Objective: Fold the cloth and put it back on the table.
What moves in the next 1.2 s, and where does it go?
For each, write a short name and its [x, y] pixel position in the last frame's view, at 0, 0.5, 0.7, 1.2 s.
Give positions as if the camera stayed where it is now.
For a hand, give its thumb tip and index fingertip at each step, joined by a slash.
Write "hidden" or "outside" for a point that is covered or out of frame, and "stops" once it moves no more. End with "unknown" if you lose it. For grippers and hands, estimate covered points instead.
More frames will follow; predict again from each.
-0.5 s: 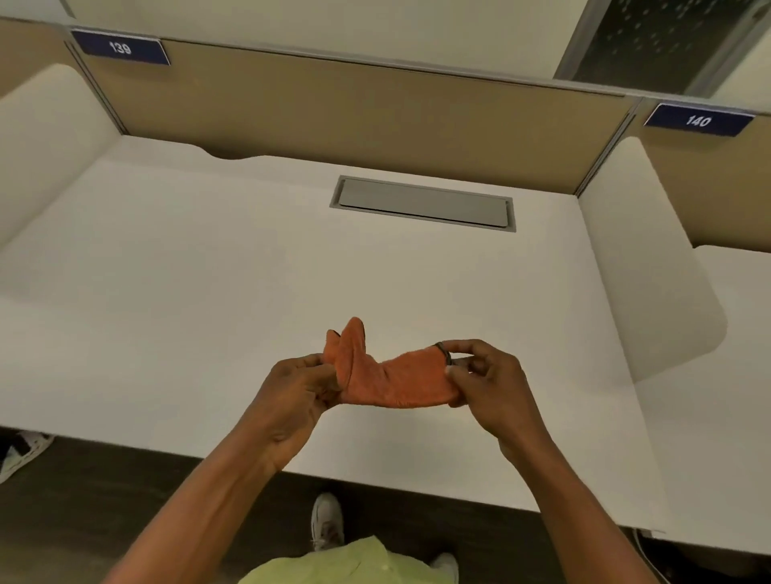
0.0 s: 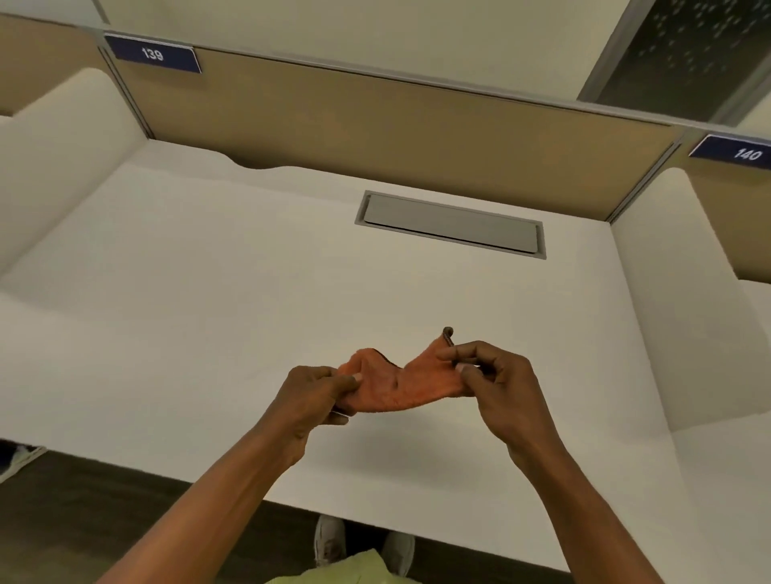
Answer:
orange cloth with black trim: [401, 383] [364, 293] [344, 225] [315, 257]
left hand: [352, 376]/[355, 388] [307, 280]/[300, 265] [289, 218]/[293, 204] [278, 268]/[272, 261]
right hand: [468, 368]/[443, 356] [431, 277]/[404, 270] [408, 223]/[386, 214] [349, 279]/[350, 273]

